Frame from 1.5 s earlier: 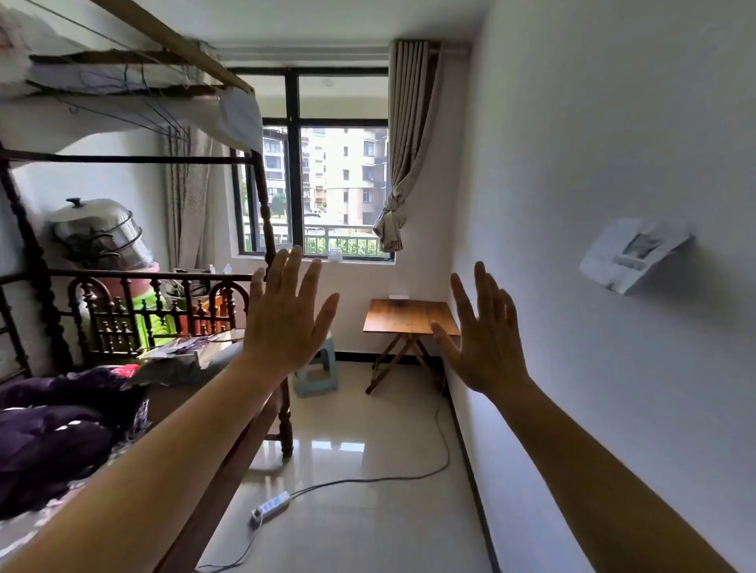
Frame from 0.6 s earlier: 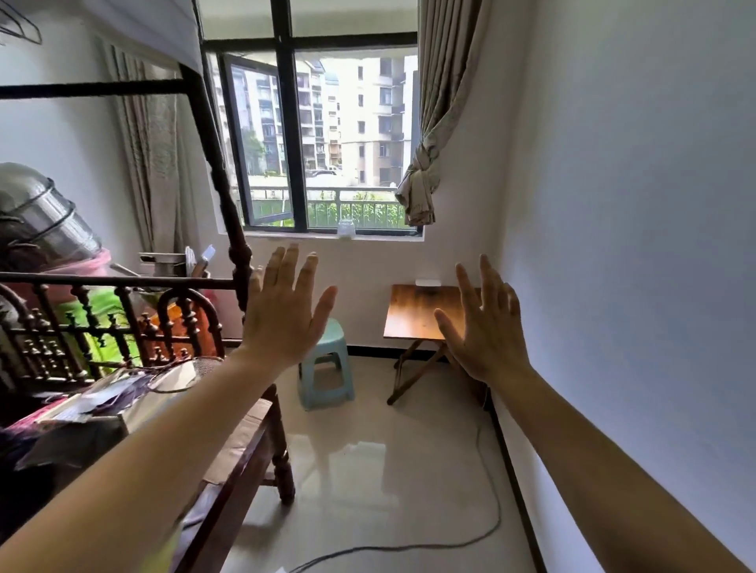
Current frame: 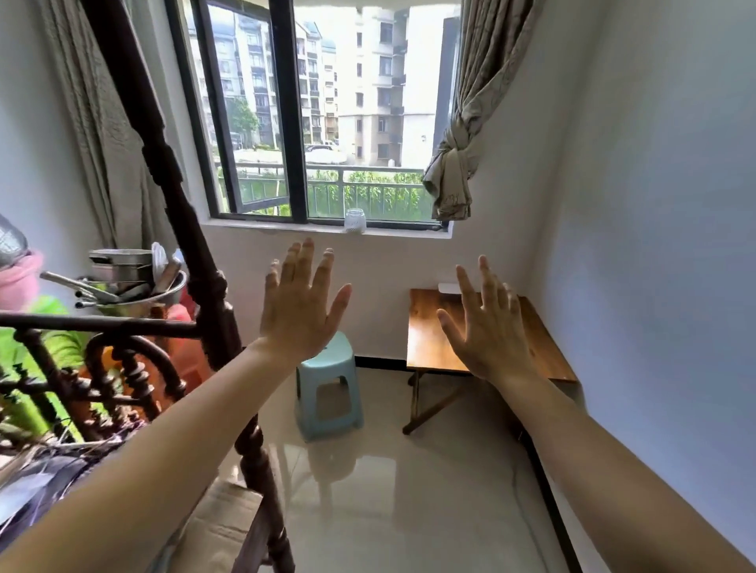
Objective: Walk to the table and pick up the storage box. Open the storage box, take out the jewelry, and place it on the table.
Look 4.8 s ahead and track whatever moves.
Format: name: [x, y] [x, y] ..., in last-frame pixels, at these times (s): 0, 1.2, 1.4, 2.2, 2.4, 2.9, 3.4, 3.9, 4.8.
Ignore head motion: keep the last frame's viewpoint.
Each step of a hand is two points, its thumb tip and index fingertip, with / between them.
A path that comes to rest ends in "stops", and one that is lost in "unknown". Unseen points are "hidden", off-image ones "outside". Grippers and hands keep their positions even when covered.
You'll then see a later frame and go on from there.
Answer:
clear storage box with white lid: [450, 289] [450, 289] [450, 289] [450, 289] [450, 289] [454, 288] [461, 293] [437, 304] [432, 305]
left hand: [347, 286]/[325, 254] [392, 216]/[388, 205] [409, 219]/[409, 210] [447, 248]/[448, 245] [451, 264]/[453, 263] [447, 285]/[444, 279] [452, 289]/[453, 285] [431, 298]/[440, 296] [440, 290]/[438, 297]
right hand: [440, 313]/[461, 268] [425, 233]/[436, 219] [439, 234]/[453, 224] [474, 256]/[490, 252] [473, 270]/[487, 267] [459, 289]/[472, 289] [462, 296]/[479, 298] [435, 310]/[450, 316] [428, 314]/[441, 319]

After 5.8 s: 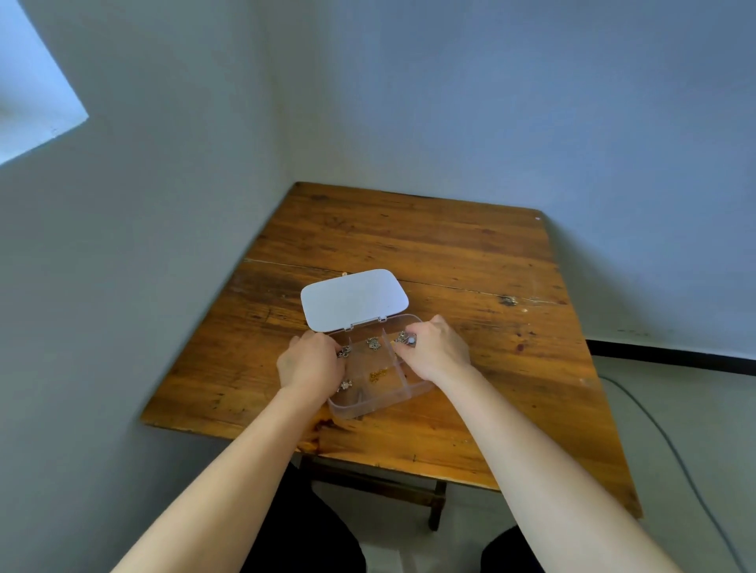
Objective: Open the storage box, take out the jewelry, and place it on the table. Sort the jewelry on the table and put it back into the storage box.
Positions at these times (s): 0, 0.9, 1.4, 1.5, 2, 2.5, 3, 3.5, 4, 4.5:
silver necklace with small white pendant: [343, 352] [340, 305] [416, 293] [439, 312] [493, 369] [492, 395] stops
gold necklace with red pendant: [402, 338] [413, 293] [497, 295] [525, 315] [552, 379] [552, 404] [556, 405] stops
silver necklace with round pale blue pendant: [410, 339] [410, 303] [490, 313] [517, 340] [529, 385] stops
left hand: [338, 353]/[337, 344] [318, 279]/[325, 284] [397, 257]/[402, 263] [421, 270]/[426, 275] [491, 344]/[497, 350] [488, 376]/[492, 373] [368, 352]/[371, 338] [380, 406]/[369, 380] [350, 388]/[341, 372] [332, 397]/[338, 389]
right hand: [396, 338]/[407, 325] [427, 258]/[425, 258] [533, 226]/[528, 226] [556, 240]/[550, 240] [580, 333]/[573, 330] [565, 394]/[556, 390] [498, 352]/[487, 345] [407, 355]/[386, 344] [373, 358]/[361, 339] [372, 352]/[359, 347]

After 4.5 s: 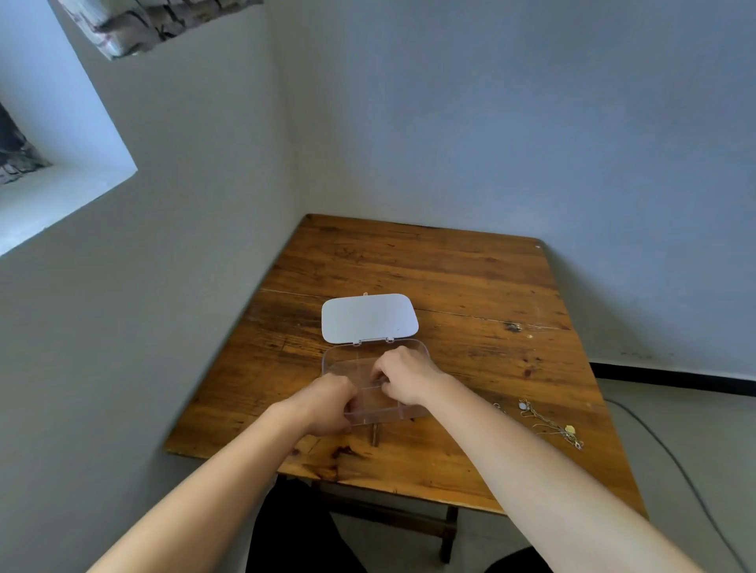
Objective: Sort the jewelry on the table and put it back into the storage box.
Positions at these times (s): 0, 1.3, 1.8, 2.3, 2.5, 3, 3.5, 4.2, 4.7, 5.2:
silver necklace with small white pendant: [497, 406] [497, 406] [497, 406] [497, 406] [497, 406] [497, 406] [497, 406] [498, 426] [481, 394] [378, 314]
gold necklace with red pendant: [568, 430] [568, 430] [568, 430] [568, 430] [568, 430] [568, 430] [599, 416] [642, 353] [594, 376] [491, 287]
thin rose-gold chain: hidden hidden [452, 329] [500, 359] [497, 363] stops
silver charm bracelet: hidden [387, 359] [535, 317] [549, 360] [544, 368] stops
left hand: [349, 424]/[354, 416] [341, 405]/[341, 389] [450, 292]/[452, 284] [492, 334]/[497, 330] [491, 362]/[488, 339] [506, 436]/[503, 413] [501, 435]/[498, 413] [499, 430]/[494, 424] [476, 355]/[482, 361] [361, 255]/[370, 260]
right hand: [386, 379]/[373, 374] [388, 339]/[387, 330] [545, 294]/[541, 282] [560, 353]/[549, 344] [560, 377]/[547, 363] [571, 435]/[583, 417] [613, 404]/[611, 392] [683, 326]/[680, 310] [616, 343]/[608, 332] [508, 251]/[506, 239]

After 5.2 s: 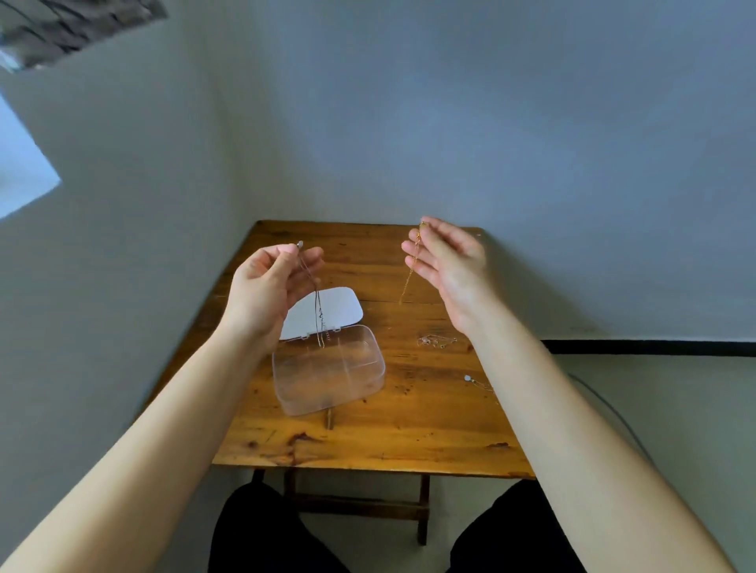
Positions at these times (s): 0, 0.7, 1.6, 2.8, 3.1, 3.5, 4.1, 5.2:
silver necklace with small white pendant: [317, 301] [293, 346] [300, 365] stops
gold necklace with red pendant: [412, 265] [325, 311] hidden [329, 358] stops
silver necklace with round pale blue pendant: [471, 379] [471, 379] [471, 379] [471, 382] [457, 368] [434, 348] [333, 372] [335, 384]
thin rose-gold chain: [437, 341] hidden hidden [419, 365] hidden hidden hidden [302, 398]
left hand: [291, 246]/[301, 250] [274, 295]/[281, 301] [358, 343]/[357, 327] [413, 380]/[427, 358] [404, 393]/[418, 385] [345, 339]/[351, 330] [299, 381]/[308, 370] [416, 371]/[414, 344]
right hand: [423, 231]/[421, 221] [328, 278]/[324, 271] [420, 352]/[414, 342] [474, 390]/[472, 387] [469, 399]/[467, 384] [440, 340]/[435, 328] [335, 360]/[330, 349] [480, 371]/[479, 352]

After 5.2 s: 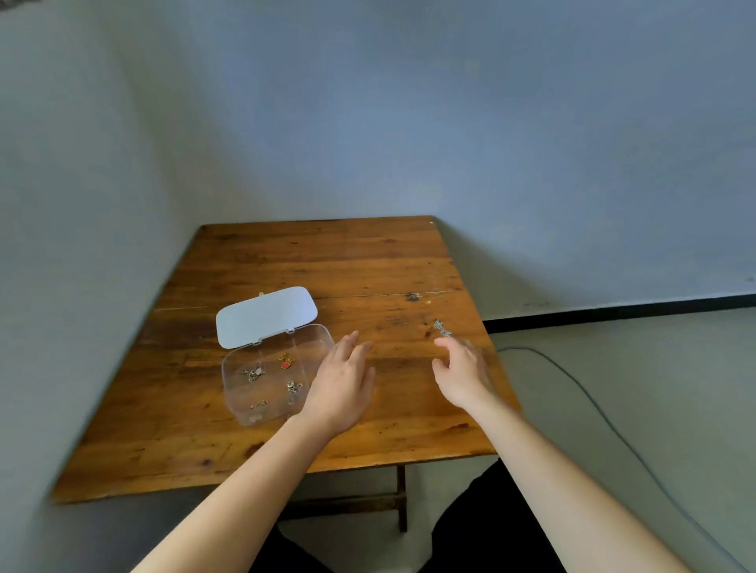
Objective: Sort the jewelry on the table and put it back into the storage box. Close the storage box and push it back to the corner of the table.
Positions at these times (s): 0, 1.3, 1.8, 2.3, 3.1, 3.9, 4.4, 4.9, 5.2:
silver charm bracelet: [442, 328] hidden [436, 244] [396, 279] [403, 281] stops
left hand: [372, 364]/[369, 338] [396, 366]/[391, 352] [382, 320]/[374, 303] [383, 320]/[373, 304] [369, 310]/[363, 291] [228, 323]/[198, 320] [207, 278]/[211, 280] [255, 412]/[258, 392] [283, 409]/[286, 364]
right hand: [437, 356]/[436, 338] [436, 329]/[441, 330] [436, 216]/[436, 219] [409, 262]/[409, 267] [434, 293]/[433, 287] [337, 357]/[337, 344] [338, 357]/[337, 347] [345, 365]/[335, 352] [343, 378]/[337, 347]

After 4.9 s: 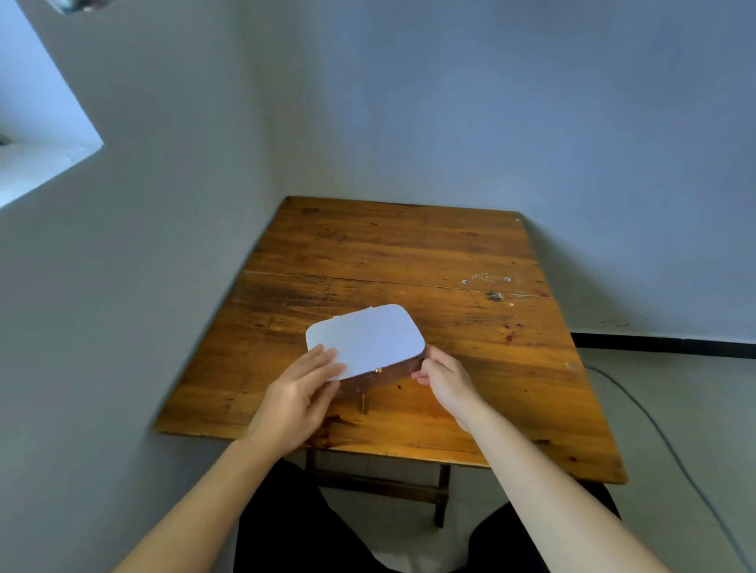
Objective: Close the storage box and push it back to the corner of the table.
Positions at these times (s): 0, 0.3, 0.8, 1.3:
clear storage box with white lid: [366, 346] [366, 346] [295, 314] [240, 296]
left hand: [336, 386]/[341, 367] [363, 388]/[368, 345] [313, 343]/[301, 310] [269, 316]/[248, 289]
right hand: [424, 355]/[414, 340] [421, 368]/[416, 336] [376, 383]/[378, 352] [376, 383]/[378, 351]

